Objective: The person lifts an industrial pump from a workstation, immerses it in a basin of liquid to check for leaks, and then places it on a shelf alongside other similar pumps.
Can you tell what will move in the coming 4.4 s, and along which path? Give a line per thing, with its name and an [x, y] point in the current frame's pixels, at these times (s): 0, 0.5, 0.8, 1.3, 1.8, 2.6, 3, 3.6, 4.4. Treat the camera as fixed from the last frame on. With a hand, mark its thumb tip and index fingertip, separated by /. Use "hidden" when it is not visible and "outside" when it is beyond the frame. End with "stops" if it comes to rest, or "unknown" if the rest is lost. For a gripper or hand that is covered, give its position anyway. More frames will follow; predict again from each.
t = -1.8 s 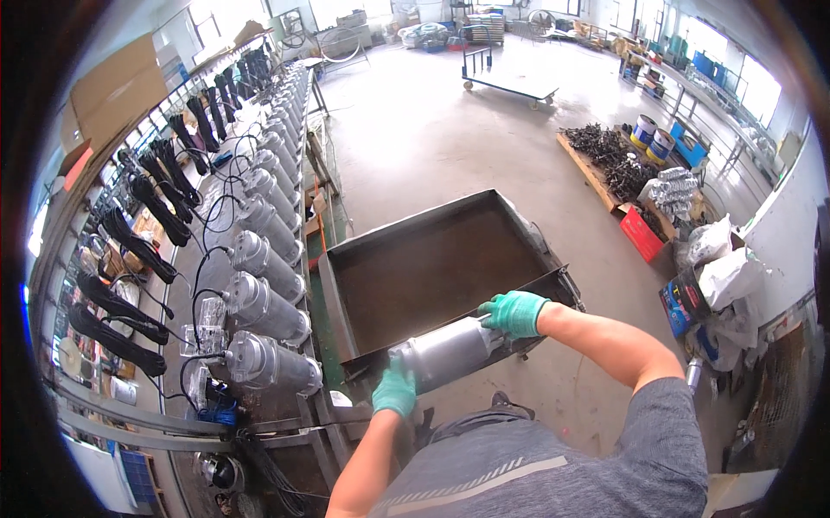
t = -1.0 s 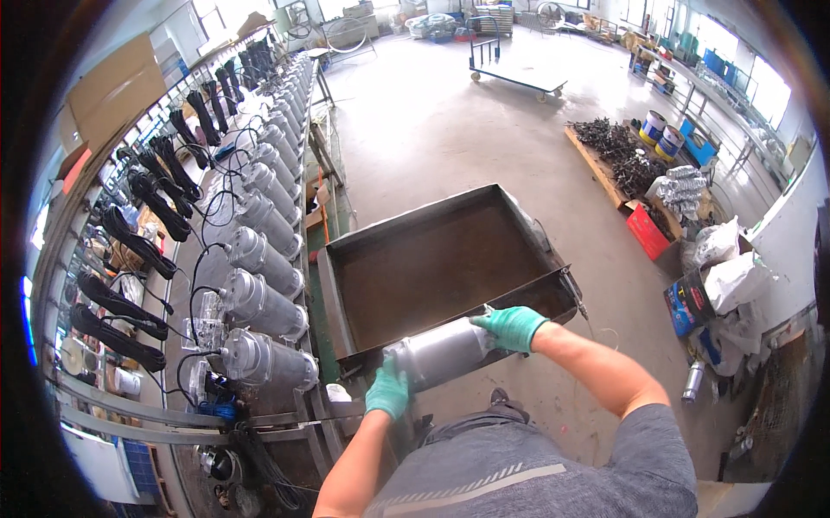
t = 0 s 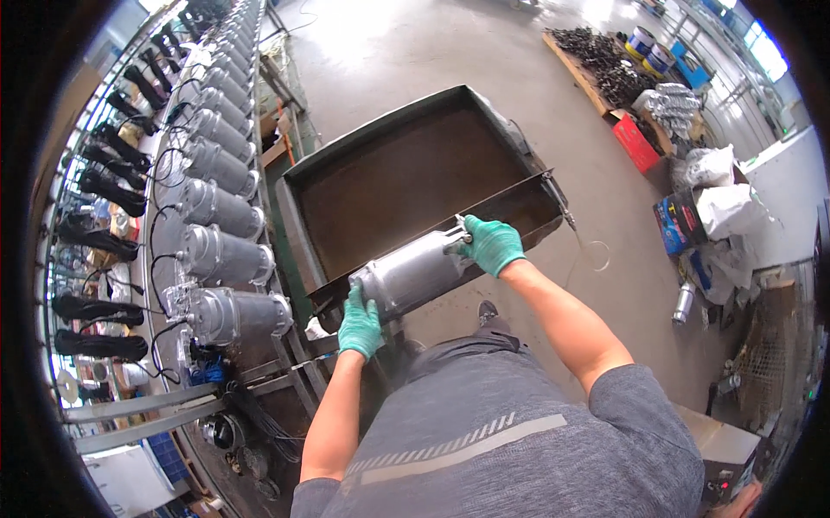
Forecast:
metal tool with clear tube: [559, 197] [559, 197] [550, 192] [473, 238] [470, 239] [474, 235] [478, 238] [549, 194] [557, 201]
left hand: [370, 303]/[354, 280] [366, 305]/[352, 280] [364, 307]/[350, 283] [369, 304]/[355, 280] [371, 305]/[357, 281] [372, 306]/[359, 283] [375, 304]/[358, 280] [367, 307]/[348, 278] [330, 318]/[316, 305]
right hand: [449, 247]/[468, 225] [553, 213]/[568, 205] [535, 186]/[550, 174] [479, 234]/[480, 225] [467, 246]/[468, 235] [463, 250]/[462, 233] [462, 247]/[465, 235] [547, 194]/[554, 191] [477, 261]/[477, 217]

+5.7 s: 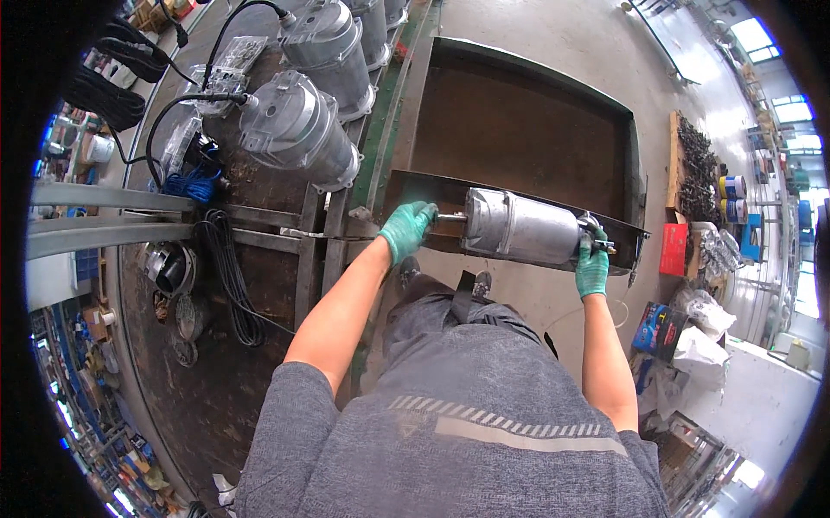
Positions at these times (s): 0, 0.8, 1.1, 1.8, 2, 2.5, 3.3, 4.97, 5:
silver pump with black power cord: [525, 228] [524, 229] [517, 229] [513, 225] [506, 220] [507, 224] [506, 226] [537, 234] [537, 234]
air nozzle with hose: [418, 219] [422, 217] [423, 215] [428, 213] [417, 209] [422, 209] [413, 212] [473, 230] [451, 229]
left hand: [436, 207]/[434, 216] [441, 223]/[441, 200] [436, 223]/[439, 195] [441, 217]/[441, 211] [430, 218]/[432, 196] [441, 198]/[423, 217] [421, 216]/[412, 211] [462, 196]/[476, 204] [438, 195]/[454, 205]
right hand: [583, 235]/[587, 223] [583, 236]/[587, 224] [578, 235]/[584, 221] [580, 231]/[582, 218] [577, 227]/[578, 214] [576, 231]/[579, 215] [580, 228]/[581, 217] [545, 281]/[551, 267] [559, 277]/[565, 265]

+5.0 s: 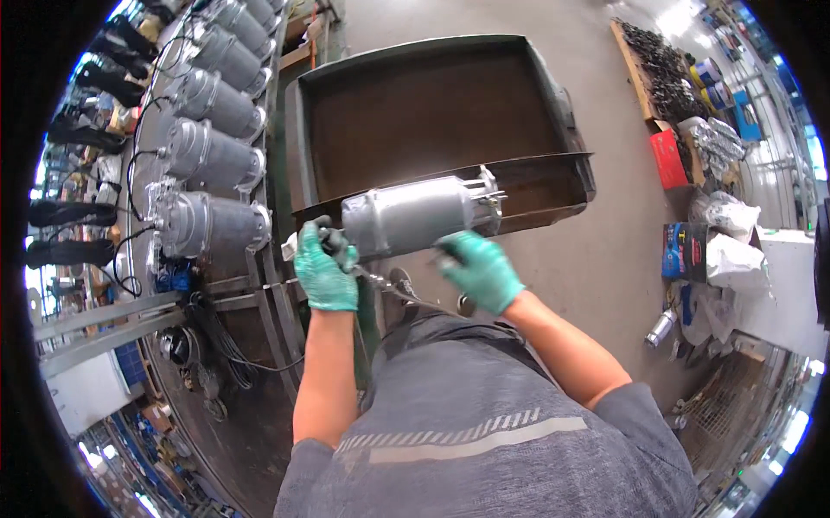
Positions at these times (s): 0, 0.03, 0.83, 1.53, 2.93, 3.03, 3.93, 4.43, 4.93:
silver pump with black power cord: [415, 216] [415, 216] [416, 215] [417, 216] [414, 213] [414, 213] [406, 211] [441, 130] [430, 141]
metal tool with clear tube: hidden hidden hidden hidden [593, 198] [593, 191] [579, 179] stops
air nozzle with hose: [333, 243] [321, 249] [321, 249] [324, 248] [335, 242] [304, 269] hidden hidden hidden
left hand: [308, 221]/[327, 220] [296, 228]/[315, 228] [313, 223]/[323, 233] [318, 225]/[327, 236] [321, 231]/[326, 222] [297, 263]/[300, 257] [307, 296]/[315, 305] [312, 184]/[317, 196] [335, 160]/[331, 177]
right hand: [439, 261]/[441, 243] [456, 250]/[461, 234] [487, 193]/[481, 177] [491, 195]/[480, 181] [588, 229]/[594, 228] [587, 218]/[594, 219] [484, 207]/[476, 203] [520, 103]/[510, 105] [464, 114]/[454, 110]

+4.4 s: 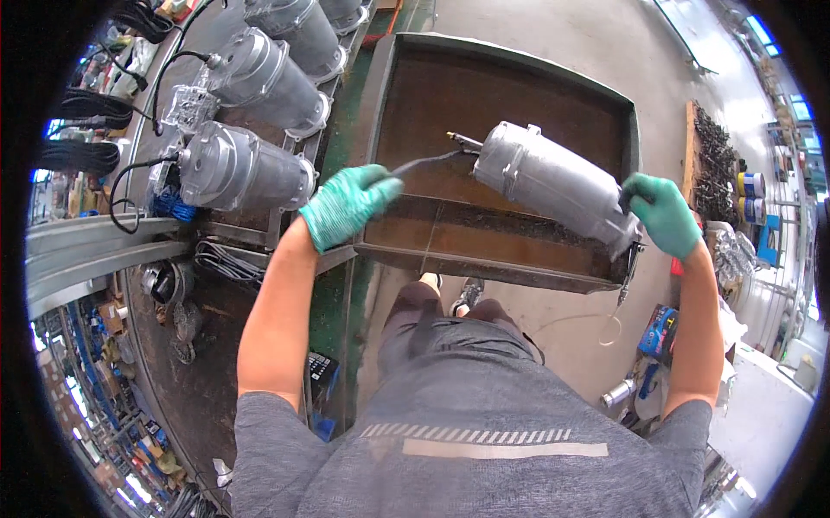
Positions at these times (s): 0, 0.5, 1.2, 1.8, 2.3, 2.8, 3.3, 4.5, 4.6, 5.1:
silver pump with black power cord: [551, 184] [512, 168] [492, 161] stops
left hand: [399, 182]/[395, 194] [414, 149]/[400, 163] [411, 164]/[400, 174] [408, 164]/[397, 175] [409, 163]/[396, 173] [405, 162]/[391, 171] [397, 159]/[381, 167] stops
right hand: [636, 203]/[625, 199] [559, 161]/[551, 152] [553, 172]/[552, 164] [549, 176]/[553, 170] [564, 175]/[568, 170] [611, 193]/[611, 199] stops

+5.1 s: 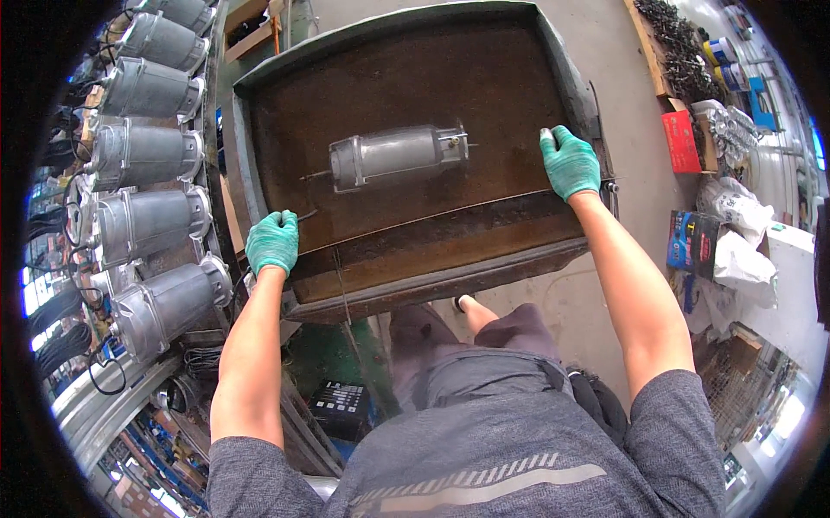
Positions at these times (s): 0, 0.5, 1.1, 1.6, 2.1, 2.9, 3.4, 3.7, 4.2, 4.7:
right hand: [544, 132]/[552, 140] [460, 209]/[484, 216] [457, 504]/[458, 496] [477, 508]/[473, 495] [478, 467]/[472, 444] [540, 130]/[553, 152] stops

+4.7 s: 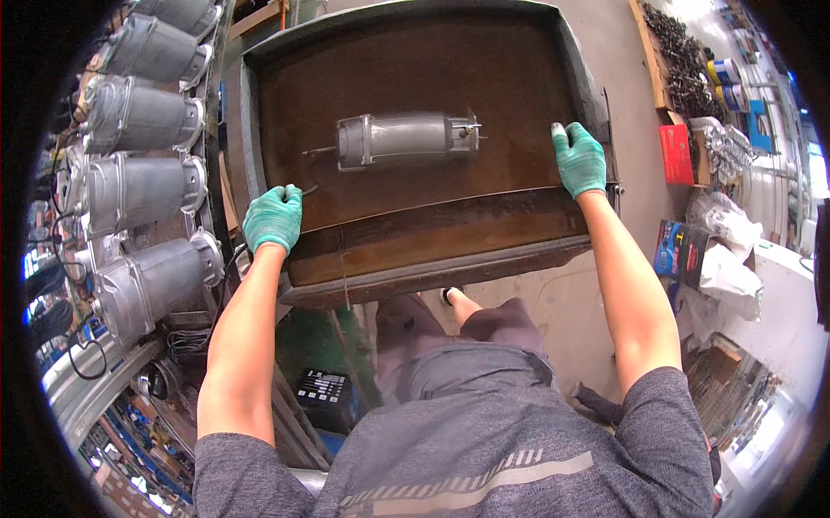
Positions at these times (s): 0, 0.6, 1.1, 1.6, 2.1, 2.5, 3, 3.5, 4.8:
silver pump with black power cord: [403, 137] [397, 136] [399, 137] [397, 137] [398, 137] [399, 138] [400, 138] [398, 136] [348, 231]
left hand: [291, 185]/[284, 200] [297, 185]/[294, 201] [298, 185]/[298, 201] [300, 184]/[297, 202] [304, 180]/[297, 201] [303, 182]/[299, 201] [303, 182]/[299, 201] [305, 182]/[294, 194] [98, 336]/[107, 329]
right hand: [555, 125]/[564, 141] [471, 129]/[483, 124] [481, 131]/[490, 127] [482, 129]/[490, 127] [480, 130]/[488, 127] [481, 130]/[489, 127] [480, 131]/[491, 127] [469, 126]/[479, 119] [525, 175]/[517, 164]

